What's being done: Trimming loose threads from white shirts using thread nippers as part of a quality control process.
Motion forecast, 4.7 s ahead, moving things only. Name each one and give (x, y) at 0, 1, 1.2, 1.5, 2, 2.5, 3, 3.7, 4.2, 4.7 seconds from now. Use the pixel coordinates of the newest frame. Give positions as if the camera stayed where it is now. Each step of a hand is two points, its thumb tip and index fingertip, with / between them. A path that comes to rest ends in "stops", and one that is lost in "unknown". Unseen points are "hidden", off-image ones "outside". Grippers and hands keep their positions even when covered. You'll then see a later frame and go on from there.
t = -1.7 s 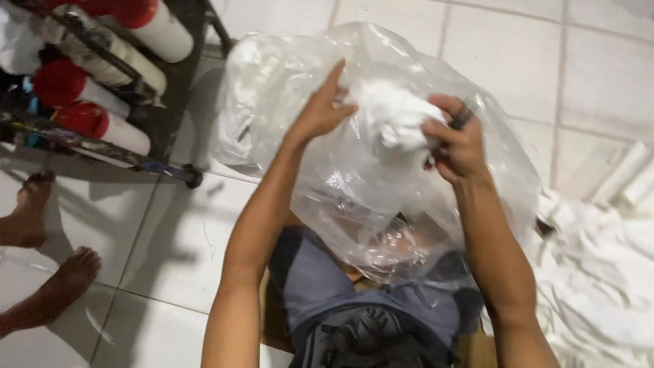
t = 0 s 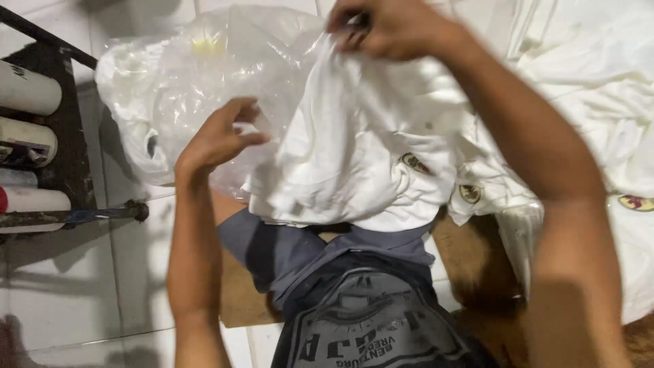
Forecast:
white polo shirt with yellow badge: hidden (364, 110) (356, 74) (351, 162) (350, 163) (335, 145) (334, 137) (334, 139) (339, 144) (340, 141)
black thread nippers: hidden (550, 117) (539, 144) (524, 178) (431, 127) (399, 156) (390, 160) (398, 159) (390, 183) (390, 163)
left hand: (271, 142)/(257, 106) (236, 26)/(229, 33) (126, 111)/(141, 96) (275, 230)/(271, 222) (315, 137)/(310, 138) (359, 157)/(347, 146) (363, 154)/(356, 138) (362, 157)/(357, 141) (368, 163)/(370, 165) (369, 160)/(371, 161)

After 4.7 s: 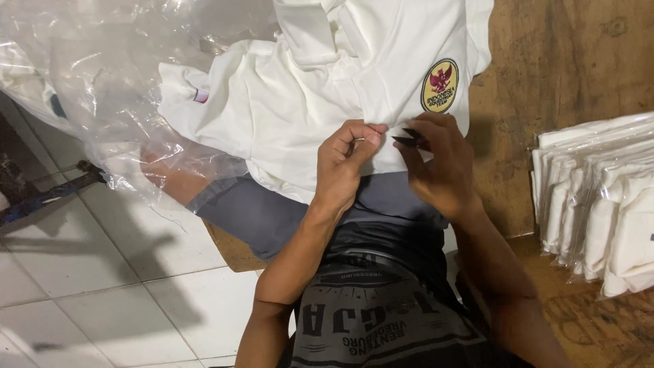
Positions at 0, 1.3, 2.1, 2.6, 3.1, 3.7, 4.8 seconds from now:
white polo shirt with yellow badge: (332, 92) (353, 72) (337, 62) (349, 69) (354, 70) (337, 63) (343, 62)
black thread nippers: (411, 140) (441, 132) (409, 116) (413, 134) (448, 117) (446, 112) (450, 116)
left hand: (379, 136)/(382, 136) (361, 78)/(339, 49) (364, 81)/(354, 56) (298, 74)/(285, 65) (350, 85)/(350, 68) (416, 61)/(430, 47) (412, 90)/(413, 88)
right hand: (402, 134)/(412, 123) (407, 113)/(415, 104) (380, 99)/(384, 95) (397, 108)/(393, 112) (422, 99)/(419, 103) (418, 101)/(432, 112) (423, 101)/(418, 117)

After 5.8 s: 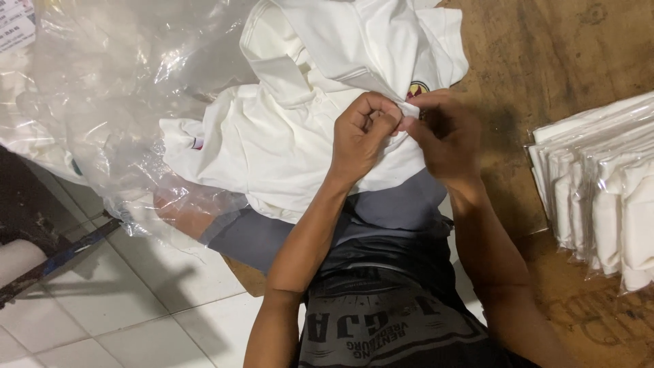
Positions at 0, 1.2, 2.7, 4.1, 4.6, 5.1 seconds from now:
black thread nippers: (433, 123) (432, 121) (422, 127) (426, 141) (422, 156) (425, 158)
left hand: (395, 116)/(397, 112) (384, 121)/(387, 123) (407, 103)/(405, 106) (172, 119)/(165, 98) (363, 169)/(368, 174) (346, 156)/(347, 157)
right hand: (404, 113)/(413, 100) (403, 123)/(399, 122) (408, 124)/(419, 116) (386, 136)/(411, 126) (406, 135)/(409, 145) (411, 135)/(409, 149)

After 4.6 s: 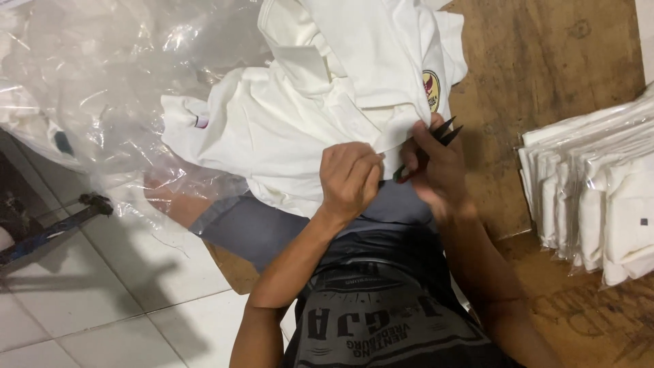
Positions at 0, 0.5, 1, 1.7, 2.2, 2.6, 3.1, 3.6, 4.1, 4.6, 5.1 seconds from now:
white polo shirt with yellow badge: (327, 102) (333, 102) (339, 98) (311, 99) (311, 99) (312, 103) (318, 108) (303, 101) (308, 95) (305, 97) (301, 94)
black thread nippers: (433, 144) (437, 147) (436, 144) (365, 139) (359, 136) (381, 139) (351, 83) (357, 87) (359, 96) (344, 127) (334, 122)
left hand: (378, 153)/(381, 159) (363, 138)/(364, 139) (348, 109)/(353, 111) (328, 128)/(331, 136) (330, 132)/(334, 139) (57, 157)/outside (322, 99)/(317, 87) (307, 106)/(308, 93) (304, 114)/(309, 121) (310, 124)/(315, 126) (313, 123)/(317, 124)
right hand: (419, 123)/(421, 133) (425, 123)/(421, 137) (420, 125)/(422, 133) (361, 138)/(362, 126) (361, 135)/(354, 127) (358, 144)/(366, 120) (338, 88)/(338, 71) (328, 102)/(321, 73) (329, 107)/(323, 78) (340, 133)/(342, 113) (341, 134)/(338, 109)

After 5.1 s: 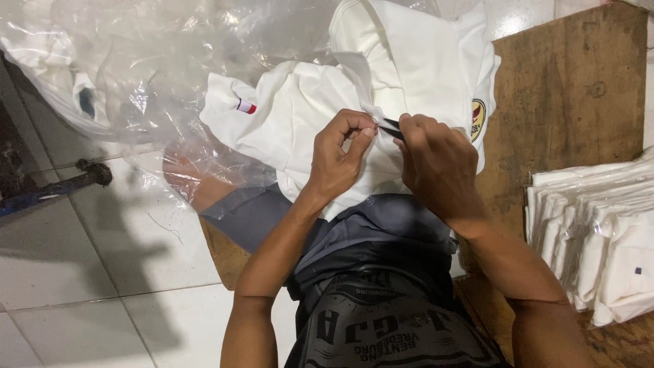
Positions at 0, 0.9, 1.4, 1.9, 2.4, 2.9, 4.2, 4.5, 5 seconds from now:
white polo shirt with yellow badge: (363, 97) (365, 99) (366, 106) (365, 114) (362, 115) (366, 112) (366, 107) (365, 107) (361, 113)
black thread nippers: (393, 129) (390, 120) (421, 141) (393, 181) (383, 197) (408, 193) (416, 141) (411, 147) (373, 197)
left hand: (372, 127)/(375, 128) (381, 129)/(385, 131) (277, 102)/(242, 80) (319, 121)/(307, 131) (306, 157)/(307, 167) (331, 152)/(335, 137) (351, 153)/(341, 151) (361, 146)/(349, 165) (361, 179)/(357, 161)
right hand: (397, 142)/(401, 118) (405, 131)/(402, 118) (400, 144)/(415, 113) (400, 165)/(394, 166) (380, 193)/(378, 178) (388, 173)/(387, 179) (379, 133)/(386, 129) (378, 142)/(396, 142) (357, 177)/(365, 192)

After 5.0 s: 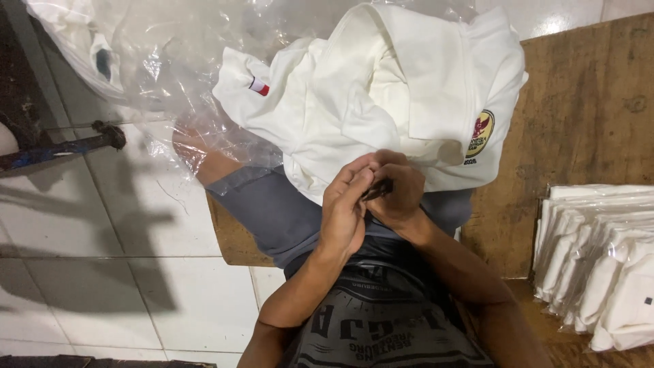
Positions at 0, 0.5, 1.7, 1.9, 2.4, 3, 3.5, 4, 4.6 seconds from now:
white polo shirt with yellow badge: (376, 100) (378, 97) (377, 97) (377, 97) (399, 104) (380, 101) (367, 100) stops
black thread nippers: (378, 189) (422, 129) (419, 148) (415, 156) (375, 191) (385, 167) (366, 160) (367, 159) (449, 168)
left hand: (367, 169)/(366, 150) (362, 124)/(335, 98) (367, 143)/(351, 125) (366, 150)/(359, 151) (360, 150)/(360, 151) (358, 161)/(357, 160) (357, 163)/(358, 160) (357, 163)/(357, 159) (370, 158)/(374, 167)
right hand: (364, 167)/(371, 183) (396, 118)/(405, 104) (391, 126)/(397, 131) (388, 136)/(391, 142) (386, 188)/(372, 167) (387, 171)/(392, 157) (377, 162)/(371, 156) (380, 161)/(371, 158) (411, 165)/(429, 144)

